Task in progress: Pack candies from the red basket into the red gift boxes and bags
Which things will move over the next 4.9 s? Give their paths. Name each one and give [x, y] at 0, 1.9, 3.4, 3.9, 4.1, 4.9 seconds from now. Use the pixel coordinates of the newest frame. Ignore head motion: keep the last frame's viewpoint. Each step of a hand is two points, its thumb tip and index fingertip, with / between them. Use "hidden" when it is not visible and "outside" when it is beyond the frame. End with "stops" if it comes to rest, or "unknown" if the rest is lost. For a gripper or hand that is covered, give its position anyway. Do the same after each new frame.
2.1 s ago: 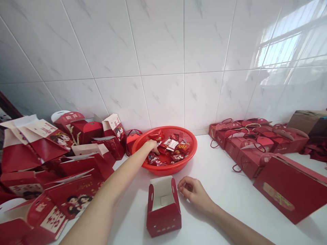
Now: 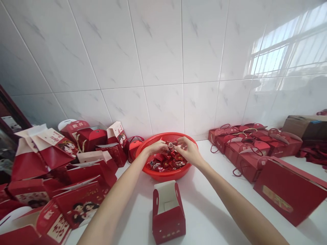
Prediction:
bunch of red wrapped candies: [172, 146] [185, 141] stops
left hand: [169, 151]/[168, 150] [162, 137]/[162, 140] unknown
right hand: [176, 148]/[176, 146] [183, 138]/[186, 137] stops

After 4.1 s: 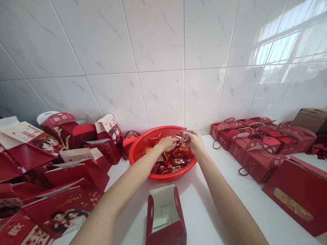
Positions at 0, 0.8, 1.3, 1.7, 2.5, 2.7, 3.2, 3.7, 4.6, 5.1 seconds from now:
left hand: [176, 143]/[178, 143] [173, 134]/[171, 131] [178, 133]/[180, 127] [182, 153]/[185, 145] [181, 152]/[184, 151] [182, 158]/[178, 157] [173, 159]/[179, 156] [183, 163]/[186, 156] [176, 161]/[183, 157] [167, 148]/[171, 147]
right hand: [184, 133]/[186, 131] [183, 133]/[186, 132] [183, 131]/[186, 132] [188, 128]/[192, 130] [190, 128]/[194, 131] [190, 129]/[193, 131] [189, 130]/[191, 132] stops

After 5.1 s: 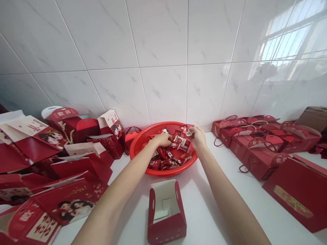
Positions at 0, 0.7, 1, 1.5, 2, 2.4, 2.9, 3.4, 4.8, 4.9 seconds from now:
left hand: [168, 144]/[172, 143] [165, 141]/[169, 132] [166, 140]/[168, 135] [167, 141]/[169, 137] [167, 142]/[170, 137] [165, 141]/[170, 140] [180, 155]/[184, 149] [184, 158]/[186, 149] [179, 154]/[180, 152] [180, 150]/[181, 149]

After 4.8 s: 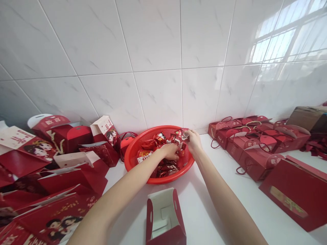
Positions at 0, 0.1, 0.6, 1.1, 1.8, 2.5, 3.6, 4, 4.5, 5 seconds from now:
left hand: [177, 158]/[178, 157] [177, 155]/[179, 153] [177, 153]/[181, 144] [183, 151]/[179, 151] [172, 132]/[174, 128] [171, 148]/[177, 147] [168, 138]/[172, 138] [172, 132]/[173, 132] [172, 132]/[172, 129] [175, 133]/[175, 129]

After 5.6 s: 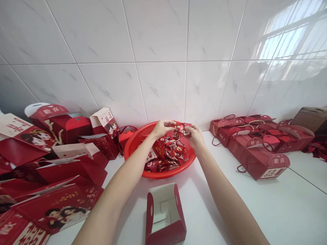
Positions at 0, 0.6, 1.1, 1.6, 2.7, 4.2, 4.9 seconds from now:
bunch of red wrapped candies: [182, 129] [184, 129] [184, 131] [184, 131] [185, 132] [149, 192] [173, 185]
left hand: [177, 129]/[176, 125] [174, 128]/[178, 125] [164, 145]/[170, 143] unknown
right hand: [184, 127]/[188, 126] [184, 127]/[188, 126] [184, 128]/[188, 126] [185, 127]/[188, 126] [185, 127]/[188, 126] [146, 200]/[142, 186] [175, 176]/[175, 179]

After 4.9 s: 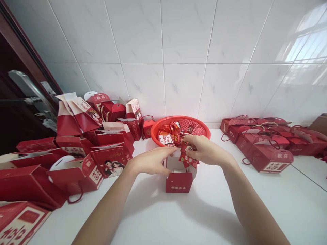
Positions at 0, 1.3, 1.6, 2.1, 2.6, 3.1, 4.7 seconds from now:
small red gift box: [178, 174] [178, 175] [178, 175] [178, 176] [180, 179] [179, 179] [217, 173]
bunch of red wrapped candies: [189, 154] [178, 172] [178, 172] hidden hidden hidden hidden
left hand: [176, 173]/[178, 162] [173, 178]/[178, 154] [175, 176]/[179, 152] unknown
right hand: [190, 150]/[190, 150] [182, 162]/[175, 154] [188, 170]/[185, 164] [193, 176]/[192, 164] [187, 173]/[183, 161] [188, 171]/[182, 166] [228, 166]/[230, 169]

